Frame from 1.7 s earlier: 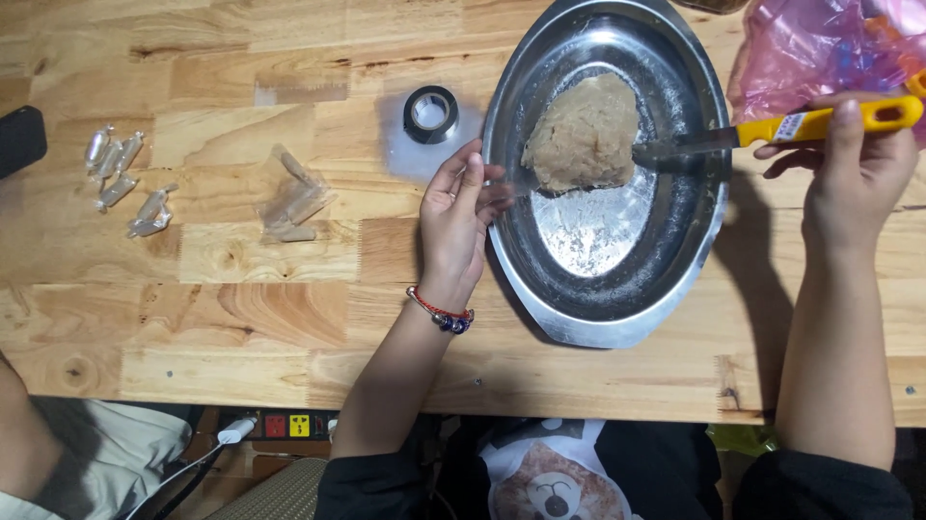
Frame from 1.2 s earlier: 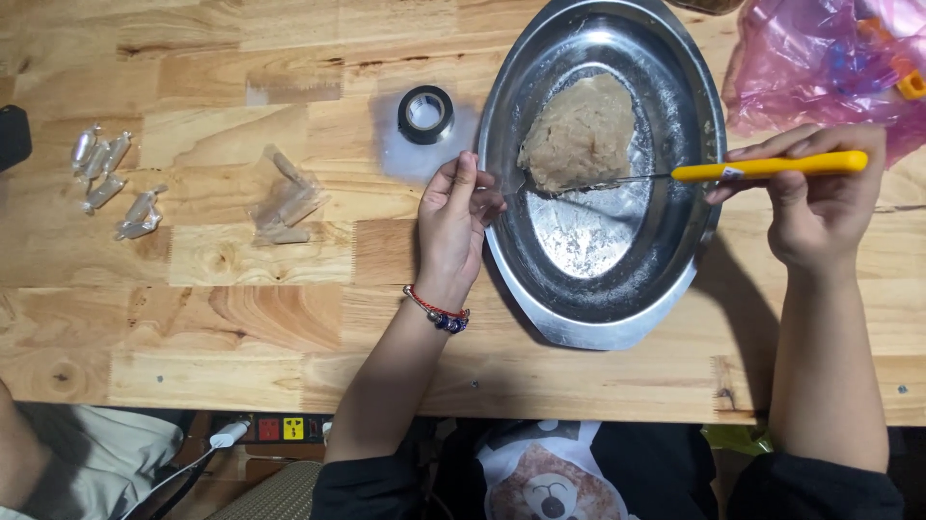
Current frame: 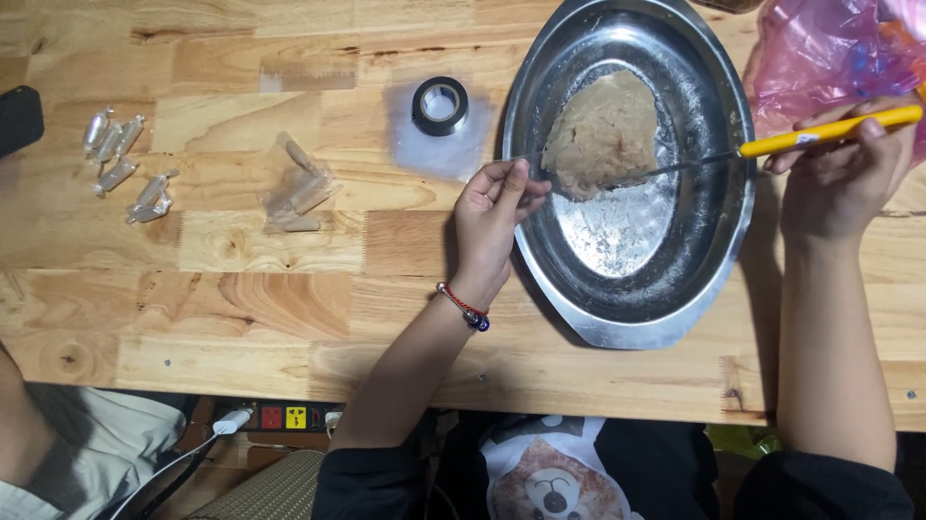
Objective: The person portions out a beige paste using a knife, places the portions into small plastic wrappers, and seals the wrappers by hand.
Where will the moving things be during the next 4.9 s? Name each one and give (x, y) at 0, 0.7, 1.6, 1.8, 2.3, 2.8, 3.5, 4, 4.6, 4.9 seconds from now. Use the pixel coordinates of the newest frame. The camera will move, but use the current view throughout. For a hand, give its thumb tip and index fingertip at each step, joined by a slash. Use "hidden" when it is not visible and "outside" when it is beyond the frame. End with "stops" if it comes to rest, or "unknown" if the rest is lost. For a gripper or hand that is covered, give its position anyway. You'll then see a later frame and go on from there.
yellow-handled knife: (755, 149) (719, 160) (748, 188) (718, 189) (707, 178) (706, 173) (749, 173) (778, 178) (827, 199) (777, 205)
small clear plastic wrapper: (531, 199) (513, 181) (487, 215) (493, 225) stops
left hand: (522, 168)/(523, 165) (505, 155)/(507, 155) (468, 163)/(483, 173) (478, 172)/(491, 180) stops
right hand: (858, 119)/(853, 116) (826, 138)/(832, 137) (859, 193)/(810, 182) (836, 180)/(778, 179) (818, 163)/(762, 172) (811, 147)/(768, 163) (850, 153)/(803, 157) (866, 157)/(825, 157) (891, 171)/(891, 183) (892, 185)/(839, 184)

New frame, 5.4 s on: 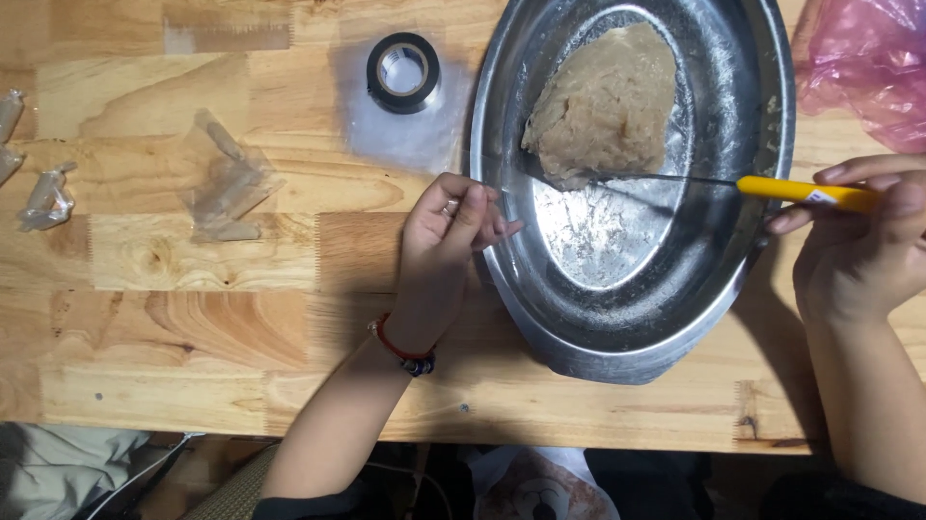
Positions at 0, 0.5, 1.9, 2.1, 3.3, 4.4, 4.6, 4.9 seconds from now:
yellow-handled knife: (750, 185) (721, 190) (759, 181) (756, 182) (751, 184) (748, 191) (757, 184) (757, 215)
right hand: (913, 189)/(867, 182) (886, 192)/(846, 190) (894, 166)/(843, 170) (896, 169)/(842, 172) (898, 172)/(838, 172) (893, 177)/(832, 175) (898, 177)/(839, 174) (907, 254)/(836, 226)

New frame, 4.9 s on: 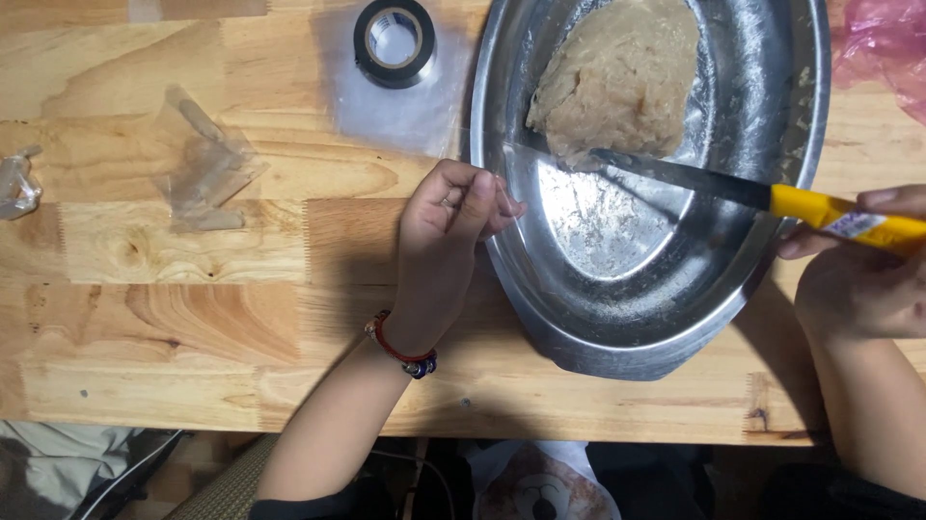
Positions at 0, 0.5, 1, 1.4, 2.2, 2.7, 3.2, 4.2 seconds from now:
yellow-handled knife: (780, 201) (757, 231) (782, 165) (791, 155) (794, 165) (780, 156) (807, 164) (774, 185)
small clear plastic wrapper: (502, 215) (504, 215) (504, 214) (504, 214) (505, 214) (505, 214) (505, 215) (460, 227)
left hand: (489, 182)/(498, 195) (487, 181)/(500, 192) (490, 180)/(498, 194) (490, 181)/(499, 191) (491, 181)/(500, 194) (493, 181)/(501, 194) (493, 181)/(498, 197) (429, 153)/(449, 161)
right hand: outside/(866, 212) (915, 340)/(839, 266) (923, 163)/(870, 155) outside/(866, 142) outside/(879, 153) outside/(865, 146) outside/(889, 158) outside/(862, 196)

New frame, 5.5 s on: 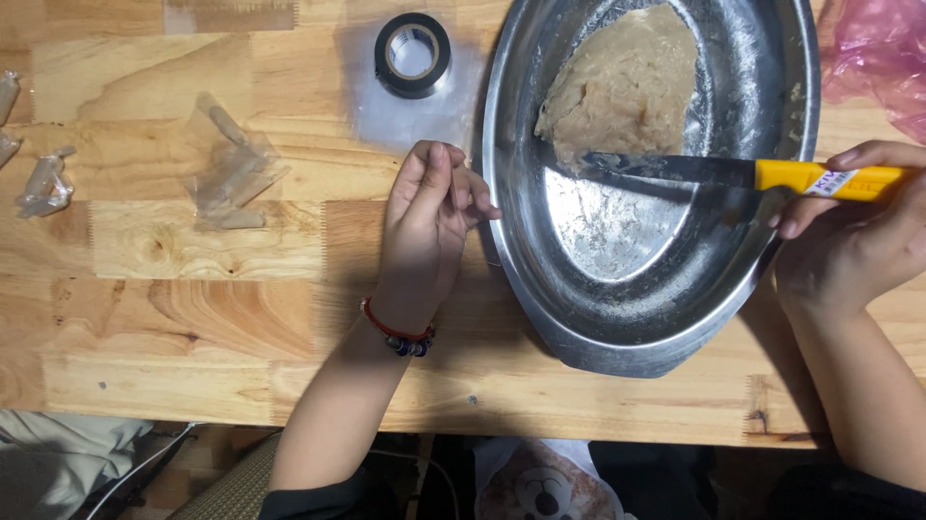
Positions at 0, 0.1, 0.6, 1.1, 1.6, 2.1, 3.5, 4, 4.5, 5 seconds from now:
yellow-handled knife: (764, 175) (767, 176) (837, 162) (845, 176) (871, 193) (886, 213) outside outside outside outside
small clear plastic wrapper: (470, 224) (470, 224) (466, 223) (468, 222) (469, 220) (465, 218) (458, 196) stops
left hand: (442, 155)/(459, 160) (442, 156)/(459, 160) (437, 154)/(455, 160) (439, 153)/(456, 159) (437, 150)/(457, 156) (435, 151)/(452, 156) (420, 138)/(442, 143) stops
right hand: outside/(848, 170) (925, 171)/(849, 171) outside/(918, 144) outside/(918, 147) outside outside (652, 219)/(655, 209) (746, 213)/(749, 227) (814, 174)/(806, 179) (840, 198)/(822, 173)

